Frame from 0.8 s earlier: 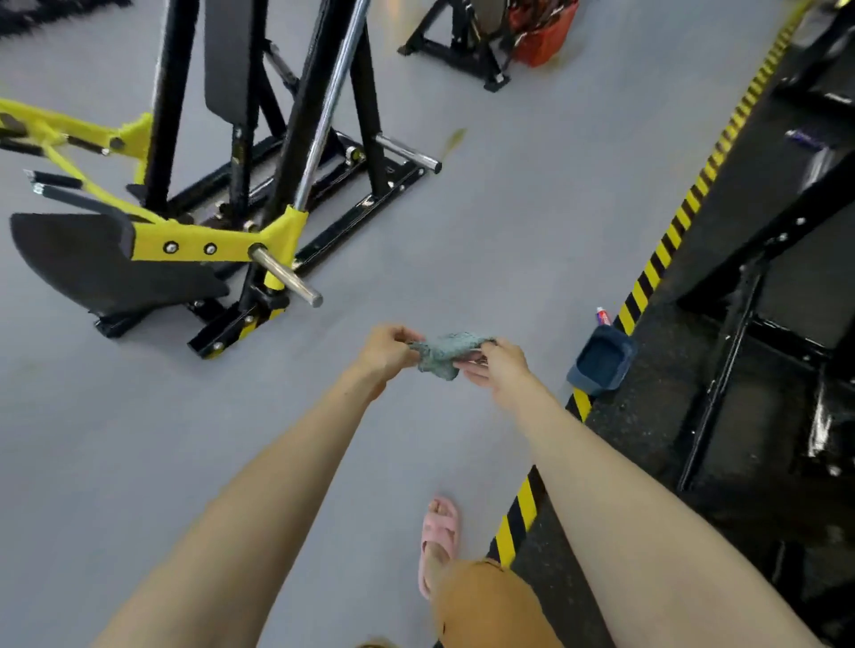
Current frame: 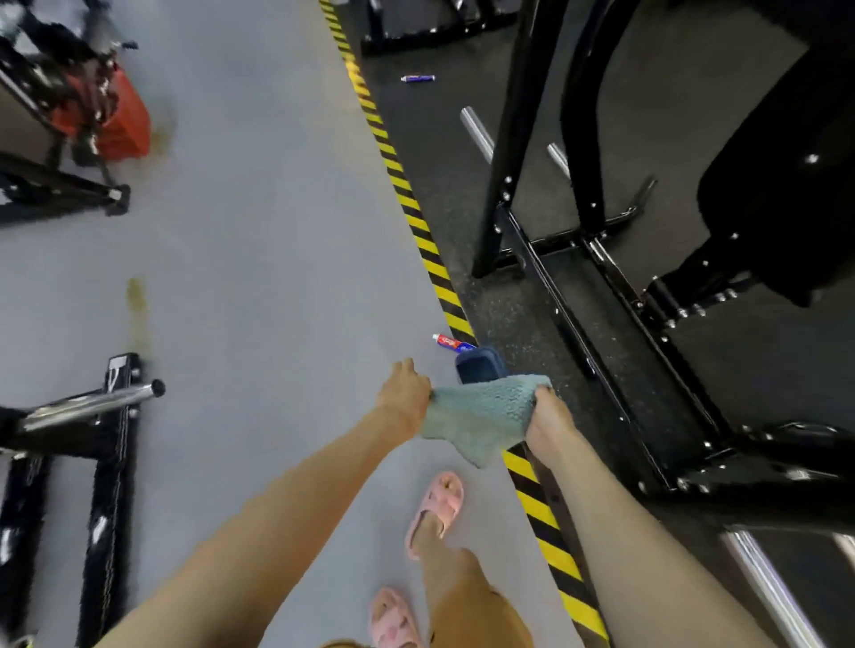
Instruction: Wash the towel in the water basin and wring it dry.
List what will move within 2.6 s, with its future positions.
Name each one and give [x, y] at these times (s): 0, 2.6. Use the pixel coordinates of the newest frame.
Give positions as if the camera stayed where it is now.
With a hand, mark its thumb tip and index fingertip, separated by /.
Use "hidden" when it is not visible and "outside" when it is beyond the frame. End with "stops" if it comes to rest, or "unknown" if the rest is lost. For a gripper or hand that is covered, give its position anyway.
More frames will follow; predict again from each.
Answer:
small teal towel: [481, 414] [481, 389]
left hand: [413, 387]/[415, 382] [492, 367]/[485, 372]
right hand: [529, 388]/[517, 382] [491, 375]/[487, 386]

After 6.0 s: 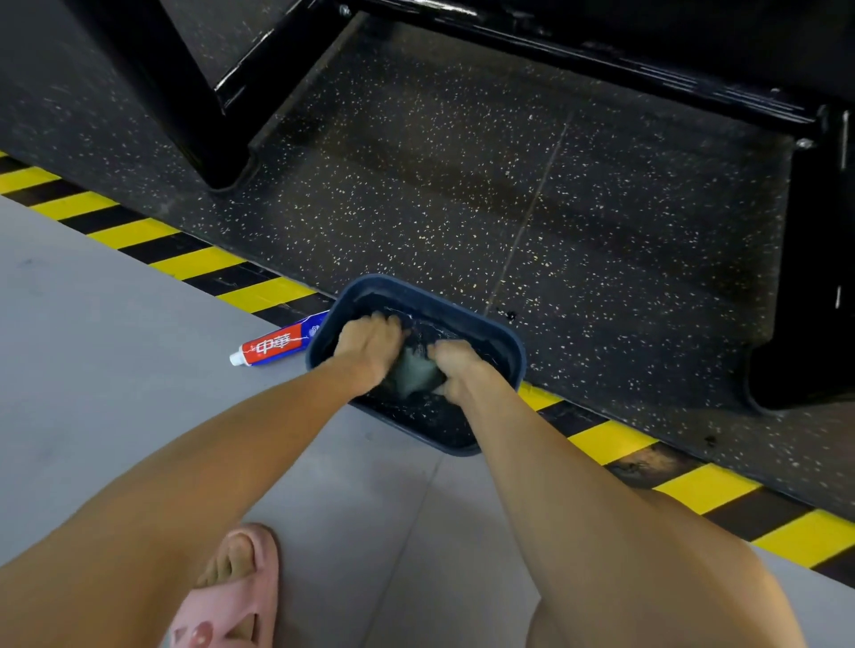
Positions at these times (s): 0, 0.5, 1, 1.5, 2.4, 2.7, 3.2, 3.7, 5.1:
small teal towel: [414, 370] [419, 373] [409, 337] [414, 327] [424, 333] [450, 345] hidden hidden hidden
left hand: [401, 329]/[392, 331] [402, 381]/[401, 375] [393, 336]/[382, 348] [428, 361]/[419, 328] [430, 324]/[430, 335] [389, 349]/[415, 327] [403, 359]/[406, 362] [389, 382]/[397, 374] [408, 375]/[405, 370]
right hand: [427, 348]/[419, 350] [441, 376]/[430, 366] [413, 355]/[413, 348] [412, 355]/[412, 329] [420, 304]/[397, 323] [407, 352]/[419, 352] [410, 382]/[414, 370] [438, 350]/[428, 335] [430, 346]/[426, 331]

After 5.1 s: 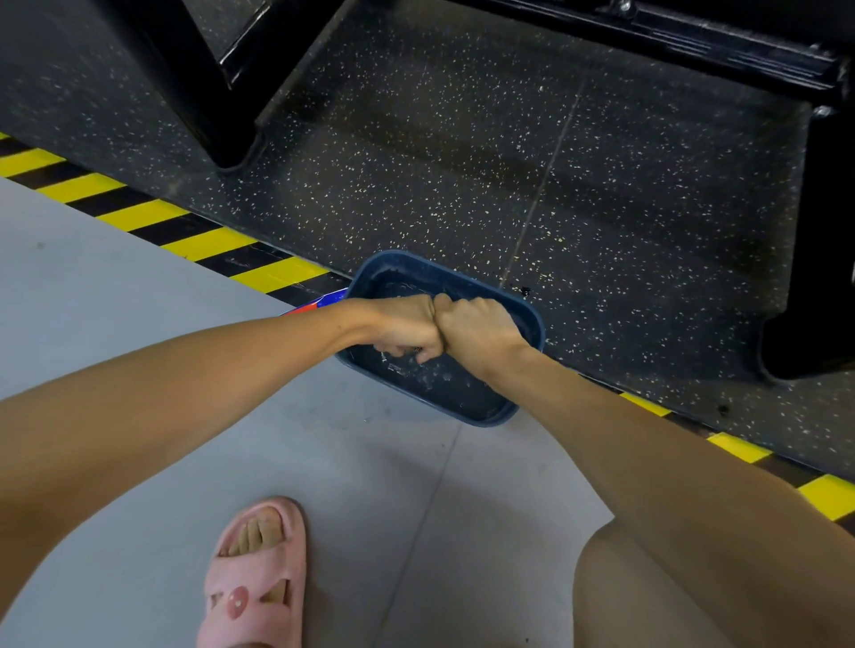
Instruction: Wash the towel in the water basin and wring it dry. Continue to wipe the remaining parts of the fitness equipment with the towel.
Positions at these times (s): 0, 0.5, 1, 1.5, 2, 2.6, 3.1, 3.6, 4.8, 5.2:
small teal towel: hidden [425, 347] [436, 328] [410, 261] hidden hidden hidden hidden hidden hidden
left hand: [428, 348]/[427, 343] [438, 360]/[420, 334] [445, 356]/[430, 350] [401, 242]/[384, 215] unknown
right hand: [449, 320]/[444, 305] [449, 308]/[454, 301] [454, 322]/[447, 301] [414, 260]/[416, 257] unknown

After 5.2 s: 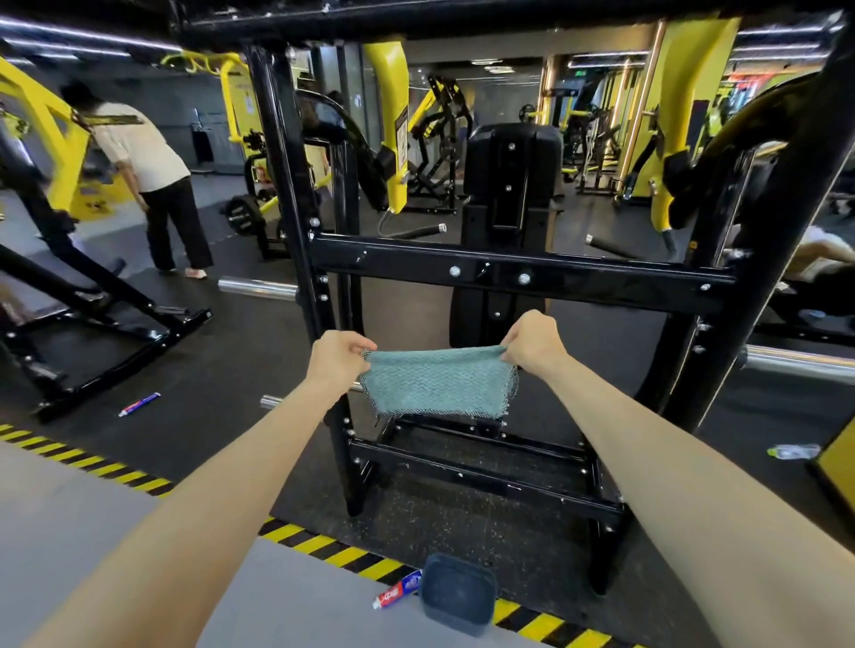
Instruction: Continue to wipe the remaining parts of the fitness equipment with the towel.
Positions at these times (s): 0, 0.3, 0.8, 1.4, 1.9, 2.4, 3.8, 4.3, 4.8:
small teal towel: [438, 382] [442, 359] [447, 342] [452, 322] [467, 351] [519, 352] [485, 309] [575, 279] [741, 321]
left hand: [363, 368]/[372, 347] [373, 355]/[364, 348] [382, 332]/[389, 329] [384, 293]/[395, 289] [404, 312]/[387, 322] [503, 303]/[509, 314] [453, 298]/[470, 296] [579, 265]/[584, 255] [746, 302]/[755, 303]
right hand: [509, 352]/[510, 344] [504, 341]/[503, 333] [523, 312]/[515, 309] [532, 300]/[522, 294] [530, 302]/[517, 320] [514, 330]/[508, 329] [524, 313]/[506, 307] [595, 299]/[585, 287] [752, 306]/[745, 323]

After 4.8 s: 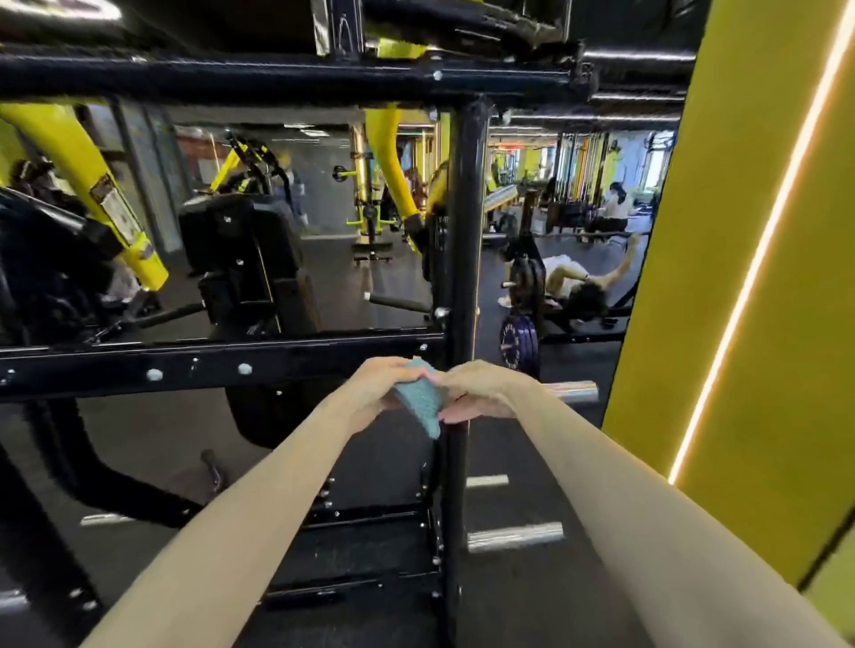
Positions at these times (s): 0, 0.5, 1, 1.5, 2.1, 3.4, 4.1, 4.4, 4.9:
small teal towel: [421, 395] [489, 251] [498, 1] outside [551, 25] [515, 8] [502, 10] [554, 36] [519, 1]
left hand: [421, 375]/[430, 374] [499, 245]/[501, 249] outside outside [546, 17]/[555, 14] outside/[531, 16] outside/[516, 16] [548, 21]/[564, 34] outside
right hand: [423, 381]/[429, 394] [497, 241]/[498, 225] outside [572, 38]/[589, 13] [563, 27]/[569, 12] [564, 31]/[550, 8] [559, 28]/[546, 16] [572, 38]/[560, 11] [576, 25]/outside

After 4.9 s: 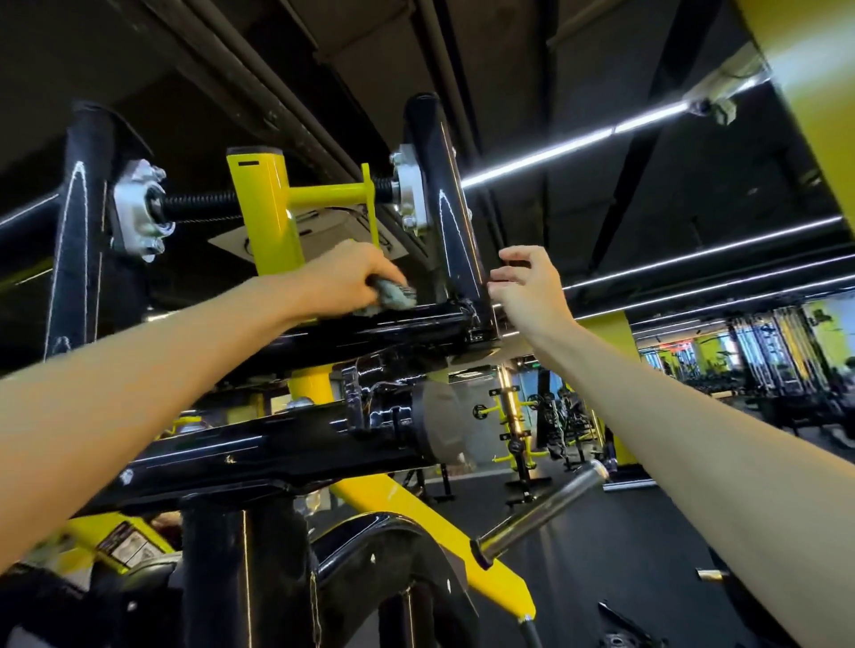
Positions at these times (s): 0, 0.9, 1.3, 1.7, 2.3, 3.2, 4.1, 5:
small teal towel: [389, 295] [228, 319] [164, 329] [204, 336] [332, 352] [139, 405] outside outside
left hand: [375, 295]/[406, 286] [205, 314]/[191, 300] [132, 329]/[130, 321] [173, 347]/[173, 316] [308, 344]/[336, 343] [82, 405]/[121, 409] outside outside
right hand: [490, 292]/[499, 255] [382, 296]/[364, 297] [358, 303]/[344, 310] [358, 303]/[340, 313] [374, 286]/[351, 284] [265, 331]/[272, 340] outside [49, 240]/[32, 178]

